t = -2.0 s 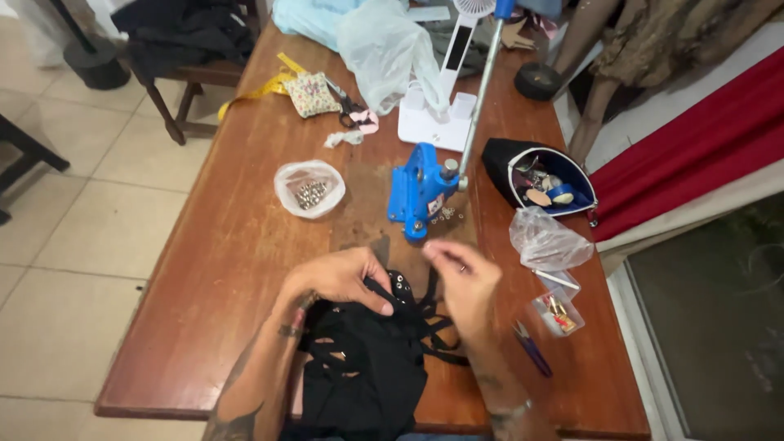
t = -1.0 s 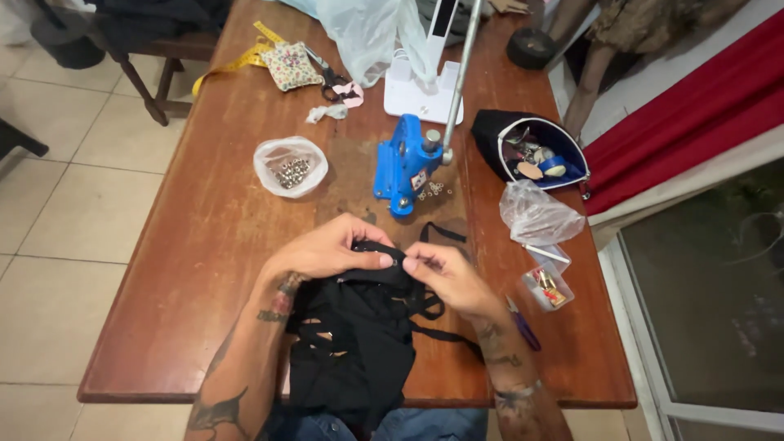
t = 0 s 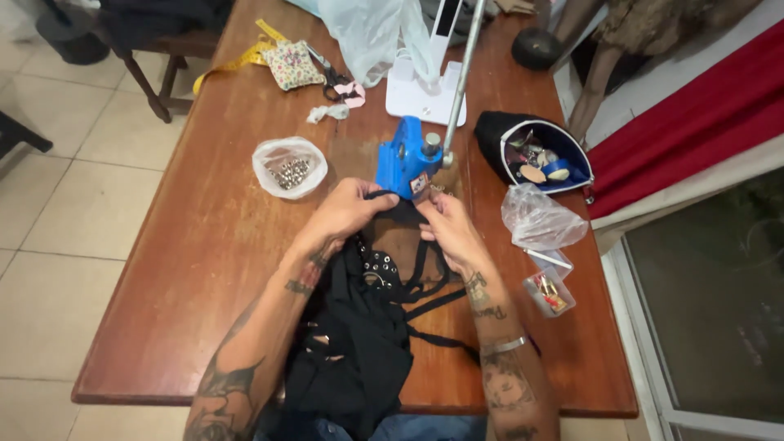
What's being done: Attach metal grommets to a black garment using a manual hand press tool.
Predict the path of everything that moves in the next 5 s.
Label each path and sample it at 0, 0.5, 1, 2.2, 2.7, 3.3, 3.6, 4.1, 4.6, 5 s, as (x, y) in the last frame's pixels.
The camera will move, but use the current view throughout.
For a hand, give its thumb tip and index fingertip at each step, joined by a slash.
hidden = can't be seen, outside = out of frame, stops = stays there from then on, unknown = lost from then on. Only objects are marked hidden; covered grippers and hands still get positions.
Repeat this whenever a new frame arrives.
metal lever of blue hand press: (466, 64) (466, 64) (466, 64) (466, 64) (466, 64) (466, 64) (466, 64) (466, 64) (466, 64) (474, 49)
small metal washer: hidden hidden hidden (452, 191) (466, 194) (406, 203) (405, 204) hidden hidden hidden
left hand: (398, 197)/(389, 208) (394, 203)/(385, 211) (393, 206)/(399, 183) (405, 211)/(399, 200) (404, 212)/(400, 201) (404, 212)/(400, 199) (404, 213)/(400, 200) (405, 214)/(401, 198) (398, 137)/(393, 96) outside
right hand: (412, 192)/(411, 201) (407, 200)/(413, 198) (408, 198)/(411, 200) (454, 192)/(463, 192) (464, 194)/(465, 194) (407, 199)/(415, 205) (407, 204)/(413, 207) (402, 208)/(421, 210) (402, 207)/(418, 202) (402, 204)/(411, 195)

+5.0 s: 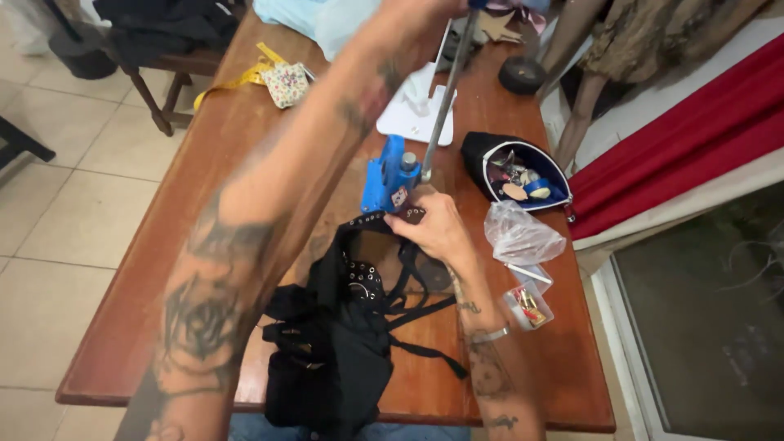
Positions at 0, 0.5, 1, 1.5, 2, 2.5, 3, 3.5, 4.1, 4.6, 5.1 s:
black garment with straps: (336, 338) (337, 377) (321, 333) (322, 329) (334, 362) (336, 343) (342, 341) (340, 337) (338, 347) (337, 356) (338, 357)
metal lever of blue hand press: (452, 81) (440, 226) (424, 273) (416, 269) (500, 239) (445, 86) (451, 91) stops
left hand: (471, 5)/(472, 0) (491, 284)/(513, 286) (449, 399)/(436, 389) (421, 405)/(419, 393) (505, 173)/(507, 227) outside (366, 199)/(370, 193) (384, 206)/(380, 213) (365, 242)/(369, 240) (380, 266)/(373, 267) (379, 274)/(360, 269)
right hand: (388, 222)/(397, 213) (398, 235)/(410, 211) (390, 223)/(405, 216) (389, 223)/(407, 223) (386, 226)/(397, 206) (401, 222)/(399, 216) (406, 215)/(401, 211) (399, 211)/(402, 211) (411, 249)/(410, 244) (409, 255)/(412, 240) (278, 183)/(275, 183)

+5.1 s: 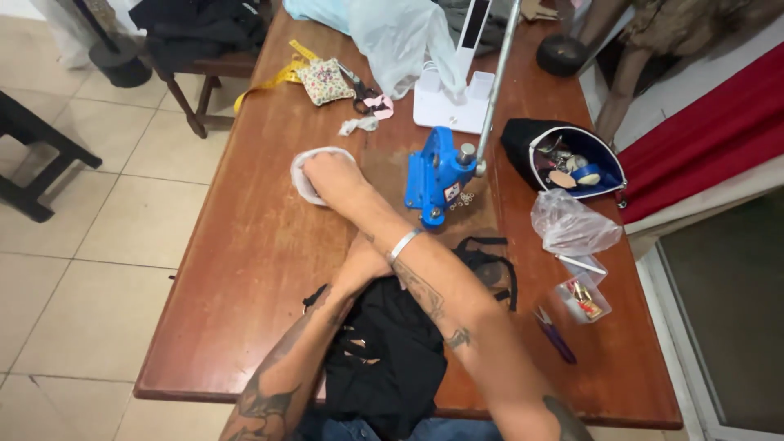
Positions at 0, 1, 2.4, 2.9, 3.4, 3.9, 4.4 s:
black garment with straps: (385, 347) (386, 342) (392, 332) (390, 336) (391, 336) (394, 340) (391, 344)
left hand: (422, 264)/(402, 259) (424, 258)/(423, 257) (439, 222)/(434, 224) (440, 205)/(435, 212) (428, 212)/(424, 220) (429, 211)/(438, 201) (439, 219)/(433, 207)
right hand: (316, 176)/(312, 176) (444, 212)/(448, 209) (443, 218)/(440, 222) (442, 205)/(442, 210) (438, 205)/(445, 214) (440, 207)/(450, 206) (500, 196)/(503, 191)

